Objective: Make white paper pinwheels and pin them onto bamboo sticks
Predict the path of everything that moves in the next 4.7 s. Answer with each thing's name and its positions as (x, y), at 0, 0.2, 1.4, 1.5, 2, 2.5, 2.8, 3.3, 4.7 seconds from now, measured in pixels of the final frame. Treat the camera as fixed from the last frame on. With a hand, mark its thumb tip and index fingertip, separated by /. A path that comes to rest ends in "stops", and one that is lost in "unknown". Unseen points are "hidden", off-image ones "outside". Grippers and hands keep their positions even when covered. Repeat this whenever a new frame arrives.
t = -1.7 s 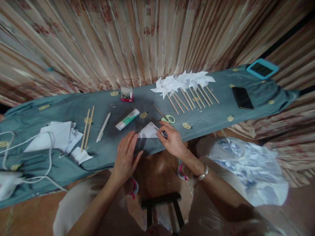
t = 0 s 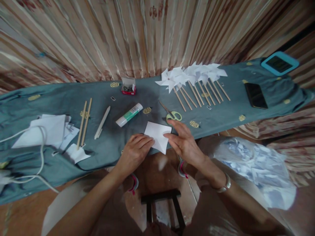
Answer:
left hand: (151, 146)/(155, 143) (150, 146)/(154, 144) (147, 142)/(149, 133) (147, 141)/(149, 133) (147, 141)/(147, 132) (156, 149)/(162, 138) (161, 153)/(163, 139) (161, 153)/(163, 138) (155, 152)/(158, 138)
right hand: (169, 138)/(164, 137) (168, 139)/(164, 141) (166, 135)/(166, 133) (166, 136)/(166, 132) stops

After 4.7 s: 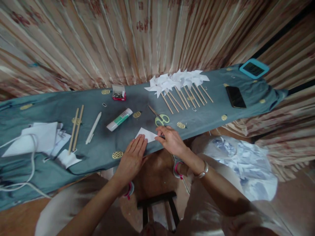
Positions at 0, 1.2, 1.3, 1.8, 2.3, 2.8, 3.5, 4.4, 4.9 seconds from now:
white paper square: (146, 135) (144, 138) (144, 138) (142, 135) (145, 122) (147, 127) (137, 109) (135, 102) (134, 101)
green-handled scissors: (158, 117) (158, 117) (158, 117) (158, 117) (158, 117) (158, 117) (157, 117) (156, 126) (155, 125)
left hand: (145, 154)/(147, 140) (131, 162)/(132, 146) (132, 162)/(132, 146) (130, 156)/(126, 140) (139, 127)/(138, 128) (143, 127)/(141, 126) (131, 111)/(130, 113) (130, 105)/(129, 105) (130, 104)/(128, 105)
right hand: (156, 138)/(154, 132) (163, 138)/(159, 134) (160, 140)/(158, 135) (157, 136)/(156, 137) (161, 126)/(158, 126) (162, 121)/(157, 118) (158, 119)/(159, 117) (158, 132)/(152, 129) (158, 132)/(150, 130)

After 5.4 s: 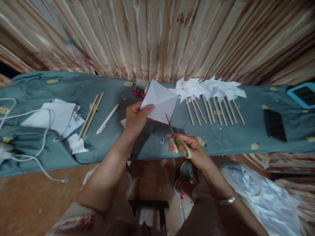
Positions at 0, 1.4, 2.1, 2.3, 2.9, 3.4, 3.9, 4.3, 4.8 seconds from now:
left hand: (154, 106)/(153, 106) (154, 106)/(153, 106) (154, 106)/(153, 106) (155, 107)/(154, 107) (156, 108)/(156, 108) (157, 109)/(157, 111) stops
right hand: (176, 147)/(166, 140) (172, 145)/(166, 138) (170, 145)/(166, 139) stops

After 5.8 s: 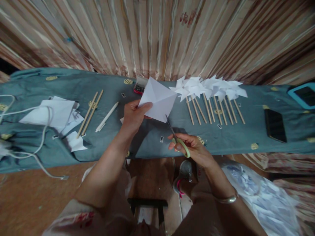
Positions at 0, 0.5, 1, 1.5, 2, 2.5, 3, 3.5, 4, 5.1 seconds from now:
white paper square: (157, 100) (173, 122) (175, 124) (175, 113) (169, 112) (155, 100) (159, 103) (158, 103) (158, 103) (161, 105)
green-handled scissors: (175, 135) (205, 118) (197, 119) (194, 116) (188, 120) (171, 136) stops
left hand: (153, 104)/(151, 104) (167, 121)/(164, 123) (173, 121)/(169, 120) (181, 128)/(176, 125) (172, 119)/(167, 119) (160, 107)/(157, 106) (162, 110)/(159, 109) (162, 110)/(158, 108) (161, 110)/(157, 108) (165, 115)/(161, 116)
right hand: (173, 146)/(169, 140) (191, 126)/(196, 118) (183, 128)/(191, 121) (180, 120)/(186, 118) (176, 124)/(180, 121) (166, 145)/(165, 143) (165, 146)/(165, 142) stops

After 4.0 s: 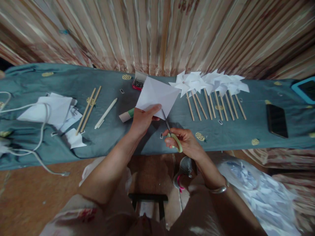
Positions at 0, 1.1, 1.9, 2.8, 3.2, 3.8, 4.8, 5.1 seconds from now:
white paper square: (157, 98) (160, 100) (162, 101) (162, 101) (162, 102) (161, 102) (161, 97) (175, 113)
green-handled scissors: (170, 131) (171, 130) (171, 129) (171, 128) (171, 128) (171, 128) (194, 117) (206, 110)
left hand: (161, 106)/(156, 104) (164, 111)/(160, 112) (165, 112)/(161, 111) (165, 113)/(161, 110) (165, 113)/(162, 111) (165, 113)/(162, 112) (160, 109)/(159, 110) (168, 120)/(168, 120)
right hand: (163, 141)/(164, 138) (163, 141)/(165, 137) (164, 138)/(166, 136) (163, 138)/(166, 136) (163, 139)/(166, 136) (162, 138)/(166, 137) (187, 122)/(184, 124) (193, 116)/(193, 114)

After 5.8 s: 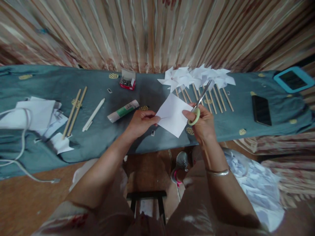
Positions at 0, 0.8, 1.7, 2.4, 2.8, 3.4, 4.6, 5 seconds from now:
white paper square: (174, 115) (173, 110) (142, 93) (145, 95) (146, 95) (145, 95) (148, 98) (150, 99)
green-handled scissors: (198, 105) (199, 103) (161, 124) stops
left hand: (160, 119)/(158, 124) (168, 115)/(167, 117) (133, 97)/(143, 93) (137, 99)/(145, 94) (137, 99)/(147, 95) (137, 99)/(145, 95) (141, 102)/(150, 100) (144, 100)/(150, 103)
right hand: (182, 111)/(188, 108) (183, 109)/(189, 106) (156, 131)/(155, 132) (153, 133)/(155, 134) stops

